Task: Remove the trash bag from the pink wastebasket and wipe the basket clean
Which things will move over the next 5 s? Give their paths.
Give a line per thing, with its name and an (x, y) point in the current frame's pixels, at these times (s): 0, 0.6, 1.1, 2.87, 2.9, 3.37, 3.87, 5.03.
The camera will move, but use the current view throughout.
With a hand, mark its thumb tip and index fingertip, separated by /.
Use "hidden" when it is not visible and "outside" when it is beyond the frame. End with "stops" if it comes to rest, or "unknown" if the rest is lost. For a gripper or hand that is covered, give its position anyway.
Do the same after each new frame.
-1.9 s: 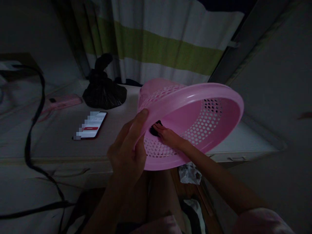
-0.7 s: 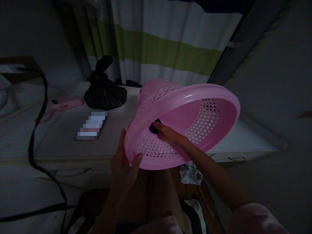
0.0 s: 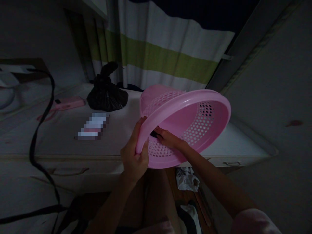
pink perforated wastebasket: (181, 126) (176, 124) (176, 125) (176, 122) (176, 122) (175, 123) (179, 123) (178, 122)
left hand: (147, 139)/(141, 120) (139, 137)/(137, 117) (141, 136)/(139, 116) (139, 137)/(133, 116) (138, 137)/(133, 117) (138, 137)/(134, 117) (139, 140)/(136, 119) (142, 139)/(139, 119)
right hand: (158, 136)/(151, 128) (155, 124)/(153, 120) (158, 141)/(151, 133) unknown

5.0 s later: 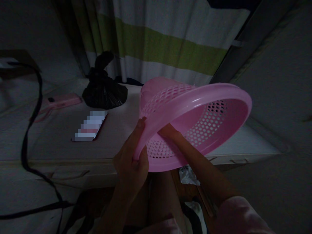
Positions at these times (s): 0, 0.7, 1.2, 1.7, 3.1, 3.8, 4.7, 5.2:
pink perforated wastebasket: (188, 124) (187, 133) (187, 140) (184, 135) (185, 128) (201, 124) (185, 108) (184, 106)
small black cleaning cloth: hidden (163, 123) (158, 129) (159, 126) (163, 121) (165, 113) (157, 115) (161, 107)
left hand: (144, 143)/(140, 121) (142, 139)/(134, 120) (142, 137)/(138, 115) (138, 139)/(130, 118) (148, 121)/(148, 102) (170, 117)/(173, 90) (155, 106)/(157, 93) (152, 109)/(152, 93)
right hand: (155, 124)/(151, 119) (164, 129)/(161, 121) (156, 135)/(155, 126) (157, 135)/(156, 125) (164, 127)/(161, 118) (165, 118)/(162, 111) (159, 121)/(153, 113) (160, 111)/(158, 107)

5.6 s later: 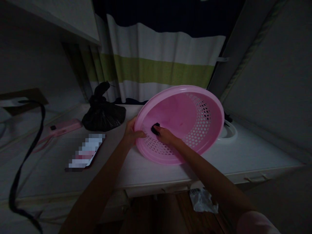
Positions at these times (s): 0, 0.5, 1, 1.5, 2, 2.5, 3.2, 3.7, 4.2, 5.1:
small black cleaning cloth: (156, 129) (161, 126) (156, 130) (152, 129) (157, 124) (158, 128) (162, 133) (159, 129) (161, 124) (169, 130)
right hand: (158, 136)/(153, 126) (159, 130)/(159, 128) (158, 136)/(153, 127) (153, 132)/(150, 125) (156, 127)/(157, 127) (156, 129)/(158, 131) (168, 139)/(158, 133) (161, 132)/(157, 129) (159, 126)/(158, 126) (171, 135)/(166, 132)

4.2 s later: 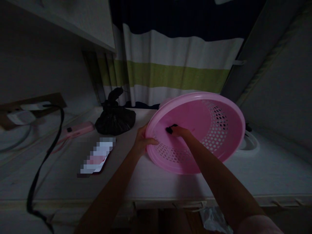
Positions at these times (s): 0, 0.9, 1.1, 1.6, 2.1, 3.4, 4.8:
small black cleaning cloth: (171, 129) (179, 137) (178, 132) (170, 134) (169, 139) (171, 131) (170, 130)
right hand: (169, 132)/(168, 131) (182, 142)/(177, 139) (179, 137)/(177, 134) (173, 141)/(168, 132) (172, 148)/(165, 137) (168, 133)/(170, 133) (170, 134)/(167, 131)

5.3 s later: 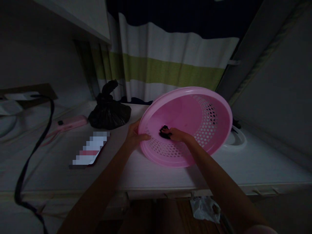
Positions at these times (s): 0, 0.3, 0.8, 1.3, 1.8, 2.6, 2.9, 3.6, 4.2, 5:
small black cleaning cloth: (165, 133) (165, 134) (166, 135) (166, 135) (166, 130) (159, 130) (168, 128) (161, 126) (168, 136) (168, 127)
left hand: (152, 137)/(151, 124) (152, 137)/(151, 124) (153, 138)/(151, 124) (153, 132)/(150, 118) (157, 130)/(155, 124) (150, 127)/(146, 113) (147, 131)/(146, 114) (147, 134)/(150, 119) (146, 133)/(148, 118) (150, 132)/(150, 118)
right hand: (167, 136)/(159, 133) (168, 138)/(160, 135) (168, 138)/(161, 136) (169, 138)/(161, 135) (169, 133)/(163, 129) (162, 134)/(157, 127) (167, 131)/(166, 129) (162, 130)/(159, 125) (172, 140)/(163, 137) (168, 130)/(166, 126)

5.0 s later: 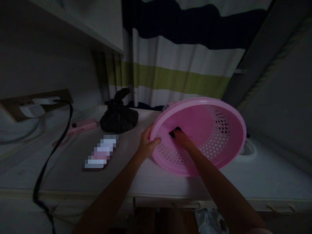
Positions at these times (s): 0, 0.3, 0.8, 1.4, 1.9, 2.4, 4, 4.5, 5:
pink perforated wastebasket: (197, 136) (198, 137) (208, 139) (203, 138) (190, 134) (191, 136) (192, 132) stops
small black cleaning cloth: (175, 133) (175, 133) (176, 133) (173, 137) (170, 139) (172, 131) hidden (177, 138) (172, 129)
left hand: (161, 138)/(161, 124) (155, 133)/(151, 124) (171, 148)/(163, 125) (163, 135)/(159, 119) (156, 129)/(151, 113) stops
right hand: (175, 136)/(173, 132) (175, 137)/(173, 133) (175, 137)/(174, 132) (174, 143)/(171, 134) (173, 146)/(167, 137) (171, 134)/(170, 130) unknown

